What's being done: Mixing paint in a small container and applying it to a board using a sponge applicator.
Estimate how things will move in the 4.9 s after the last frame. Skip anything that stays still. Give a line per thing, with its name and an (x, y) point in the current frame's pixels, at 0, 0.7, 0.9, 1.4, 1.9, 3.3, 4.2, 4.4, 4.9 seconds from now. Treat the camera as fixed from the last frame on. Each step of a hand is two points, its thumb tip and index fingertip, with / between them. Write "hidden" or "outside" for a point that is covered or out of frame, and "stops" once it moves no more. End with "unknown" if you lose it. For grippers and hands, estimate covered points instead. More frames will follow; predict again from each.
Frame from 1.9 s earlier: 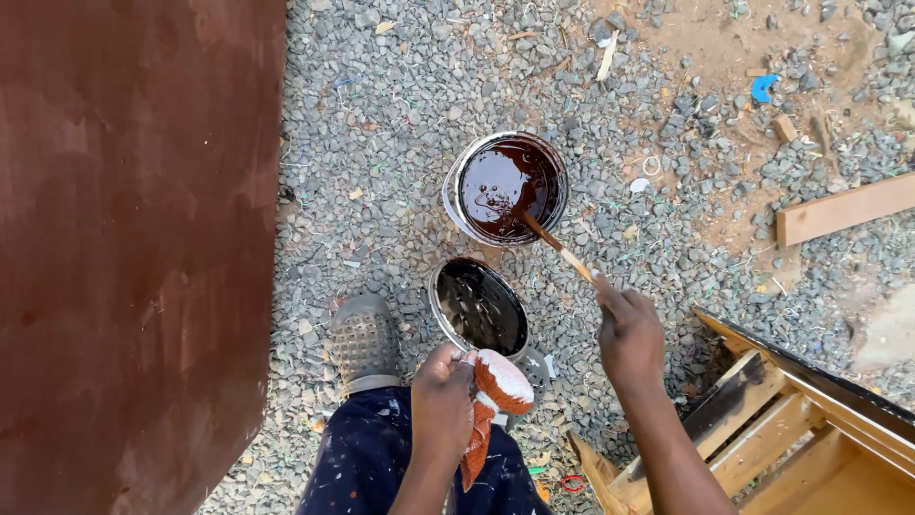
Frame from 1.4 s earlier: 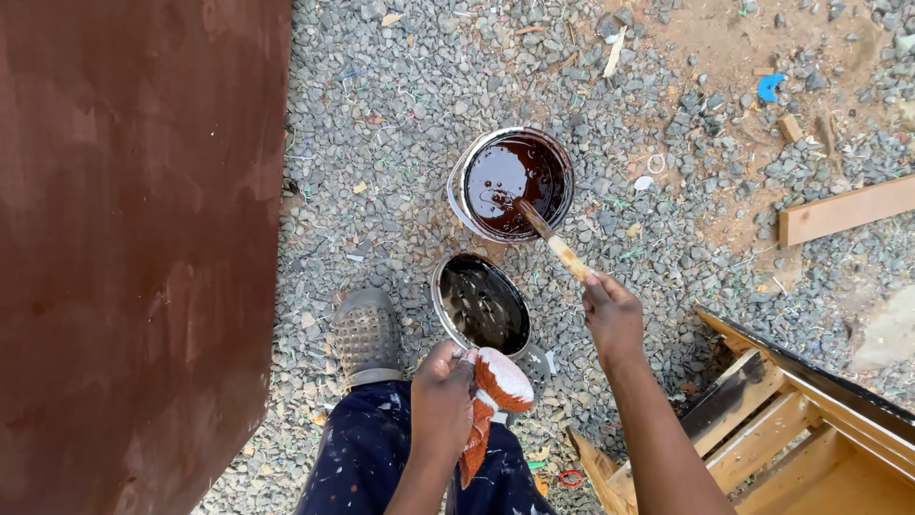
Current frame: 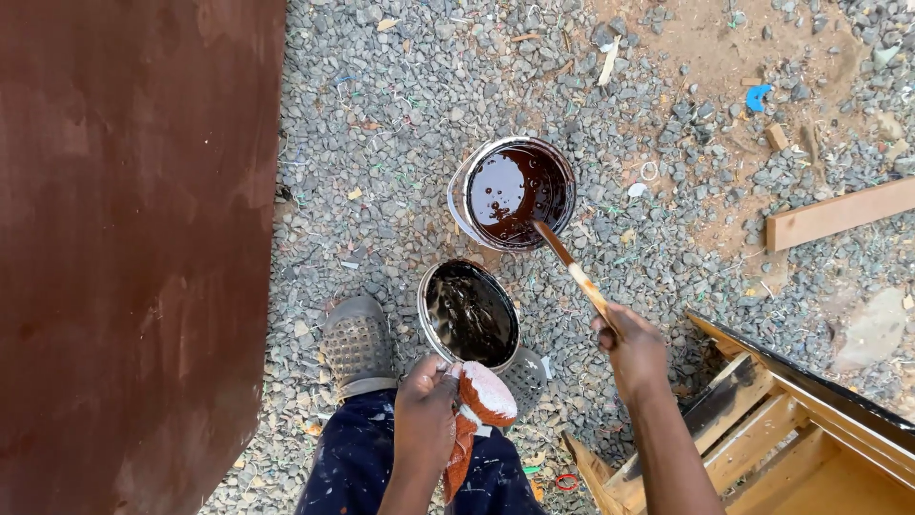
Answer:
wooden stirring stick: (578, 273) (560, 254) (564, 266) (577, 280) (509, 312) outside (535, 283) (575, 299) (552, 244)
round metal lid: (469, 316) (476, 317) (473, 316) (458, 353) (368, 403) (88, 488) (111, 424) (247, 408) (439, 365)
orange and white sponge applicator: (479, 406) (485, 407) (482, 407) (465, 455) outside outside outside outside outside
left hand: (458, 366)/(443, 347) (465, 367)/(466, 349) (461, 367)/(436, 352) (441, 408)/(450, 394) (334, 504)/(357, 491) outside outside outside (416, 466)/(436, 445)
right hand: (607, 309)/(594, 307) (592, 289)/(586, 279) (598, 303)/(596, 288) (606, 319)/(605, 309) (565, 389)/(547, 346) outside/(31, 368) (579, 391)/(562, 342) (624, 387)/(608, 363) (570, 284)/(565, 279)

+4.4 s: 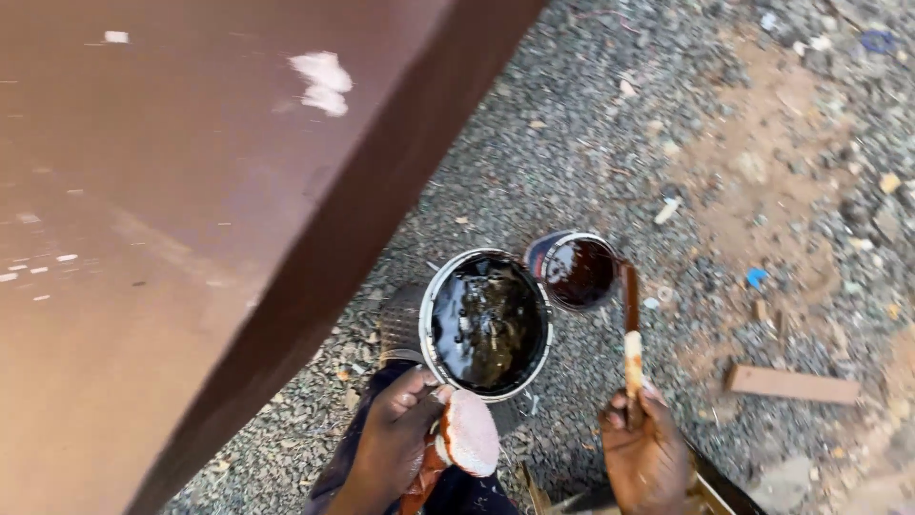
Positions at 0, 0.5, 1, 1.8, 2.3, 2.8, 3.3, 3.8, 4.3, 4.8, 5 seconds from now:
wooden stirring stick: (632, 343) (584, 313) (573, 309) (582, 313) (577, 315) (591, 338) (600, 354) (607, 336) (607, 323) (631, 288) (633, 286)
round metal lid: (486, 325) (524, 352) (532, 307) (551, 314) (544, 304) (561, 273) (576, 275) (576, 276) (581, 272) stops
orange and white sponge applicator: (462, 439) (513, 438) (525, 369) (546, 378) (535, 365) hidden hidden hidden (579, 331) (552, 306) (556, 307)
left hand: (449, 390)/(464, 382) (506, 399)/(515, 394) (519, 344)/(517, 337) (538, 357)/(539, 346) (532, 350)/(534, 345) (552, 317)/(560, 313) (569, 324)/(576, 320) (578, 324)/(587, 316) (590, 311)/(585, 307) (568, 275)/(557, 277) (570, 277)/(559, 278)
right hand: (644, 391)/(636, 381) (600, 344)/(595, 340) (604, 352)/(600, 324) (616, 352)/(615, 335) (612, 344)/(603, 343) (632, 370)/(623, 361) (643, 384)/(644, 368) (632, 361)/(625, 358) (631, 348)/(620, 344) (612, 295)/(620, 298) (612, 293)/(621, 296)

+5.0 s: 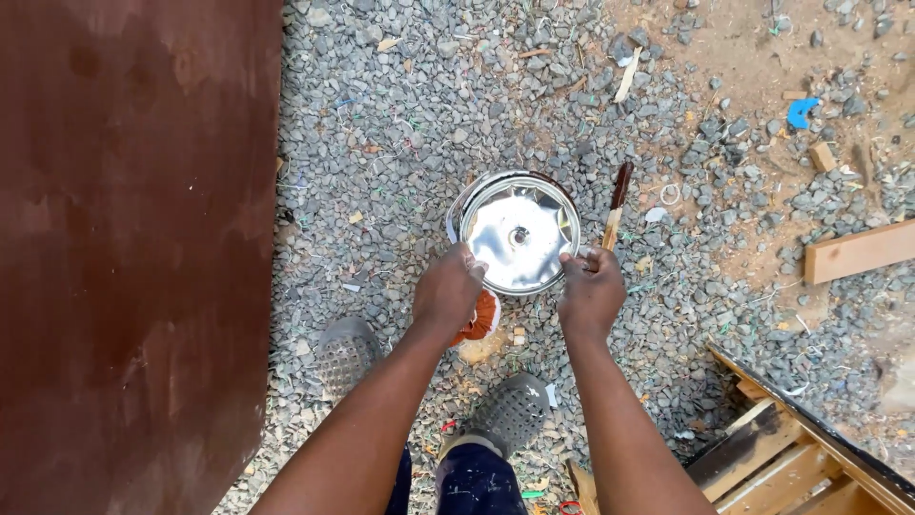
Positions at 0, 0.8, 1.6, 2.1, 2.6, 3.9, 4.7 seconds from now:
round metal lid: (520, 236) (528, 240) (518, 235) (480, 327) outside outside outside
orange and white sponge applicator: (480, 316) (393, 318) (363, 380) (333, 462) outside outside outside
can of brown paint: (515, 226) (515, 226) (497, 238) (449, 336) outside outside outside
left hand: (482, 267)/(474, 270) (361, 294)/(402, 332) (375, 386)/(389, 386) (326, 495)/(341, 445) outside outside outside
right hand: (563, 257)/(580, 254) (482, 290)/(491, 277) (503, 294)/(506, 289) (482, 391)/(492, 385) outside outside outside

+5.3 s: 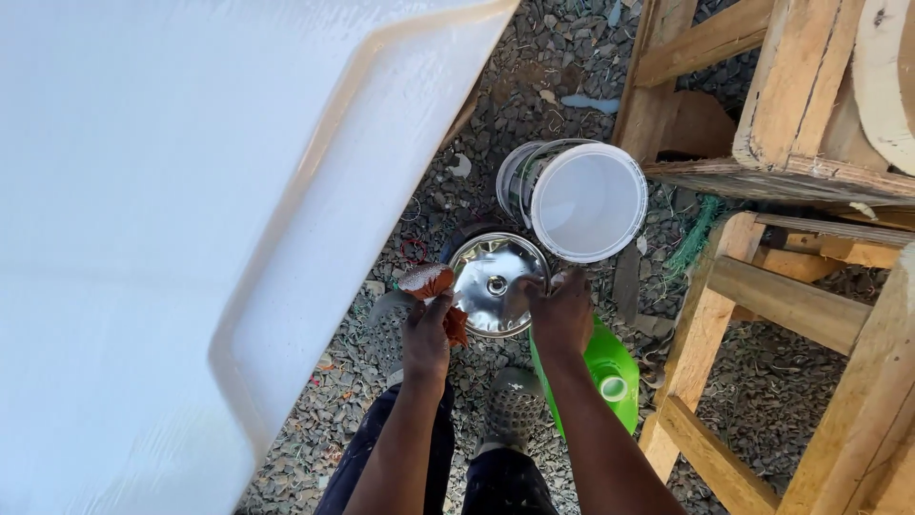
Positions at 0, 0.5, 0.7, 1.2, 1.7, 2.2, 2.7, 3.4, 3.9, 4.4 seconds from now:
orange and white sponge applicator: (433, 292) (459, 272) (491, 259) (455, 235) (424, 302) (436, 300) (418, 304) (429, 474) outside (503, 437)
white-lidded paint bucket: (582, 200) (582, 200) (582, 200) (582, 205) (607, 209) (650, 213) (579, 276) (527, 325) stops
left hand: (450, 290)/(448, 290) (471, 277)/(478, 282) (502, 263)/(507, 258) (478, 236)/(475, 252) (429, 297)/(439, 308) (448, 300)/(458, 315) (417, 301)/(437, 312) (441, 495)/(465, 483) outside outside
right hand: (523, 286)/(553, 285) (544, 256)/(555, 271) (656, 211)/(652, 223) (621, 162)/(633, 161) (678, 224)/(668, 189) (745, 290)/(770, 229) (655, 367)/(684, 308) (603, 404)/(605, 410) outside/(489, 460) (545, 444)/(515, 441)

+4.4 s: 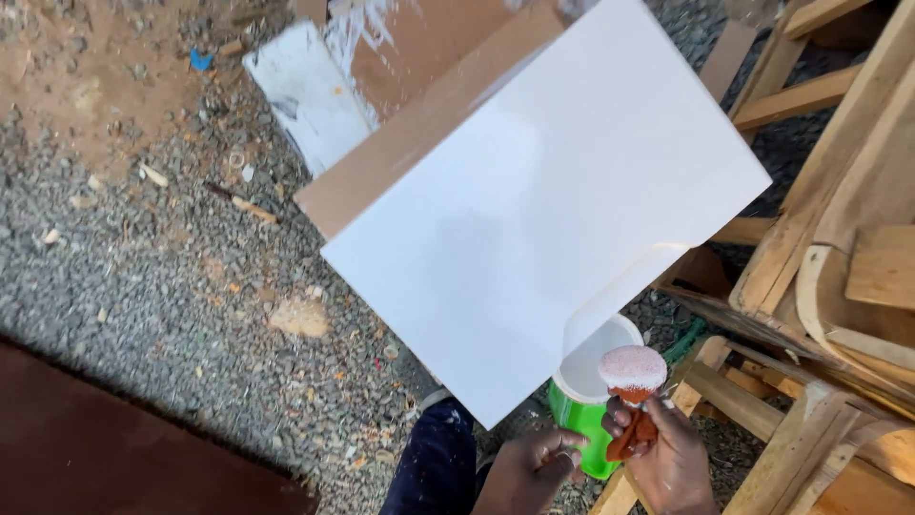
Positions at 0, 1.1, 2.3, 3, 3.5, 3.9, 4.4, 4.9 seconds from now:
orange and white sponge applicator: (632, 386) outside outside outside outside outside outside outside
white board with recessed handle: (543, 215) (543, 215) outside outside outside outside outside outside
left hand: (570, 453)/(584, 444) (294, 264)/(329, 256) (32, 492)/(93, 459) outside outside outside outside outside
right hand: (657, 389)/(634, 391) (866, 185)/(867, 192) outside outside outside outside outside outside

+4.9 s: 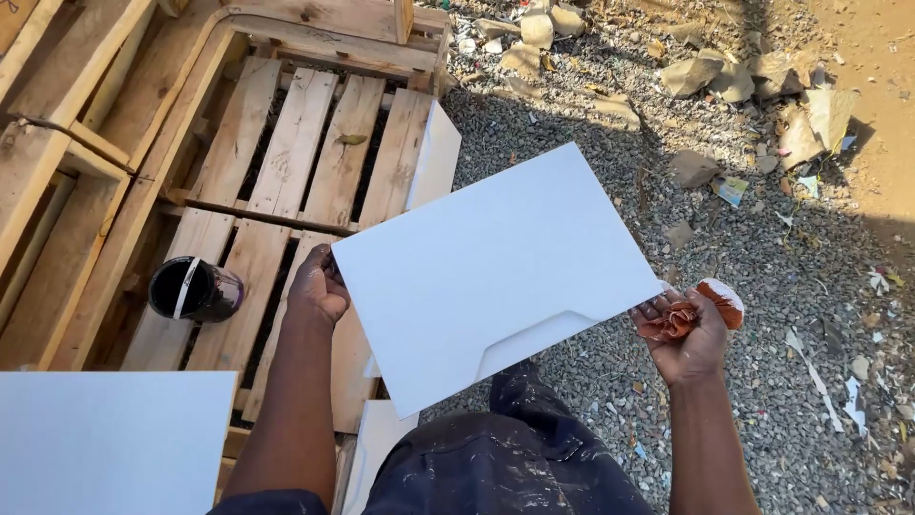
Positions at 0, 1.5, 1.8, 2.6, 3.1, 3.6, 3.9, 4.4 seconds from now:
orange and white sponge applicator: (703, 309) outside outside outside outside outside outside (532, 68)
white board with recessed handle: (493, 272) outside outside outside stops
left hand: (328, 245)/(328, 256) outside (288, 1)/(293, 3) outside outside outside outside (594, 135)/(596, 134)
right hand: (690, 292)/(672, 298) outside outside outside outside outside outside (543, 87)/(538, 89)

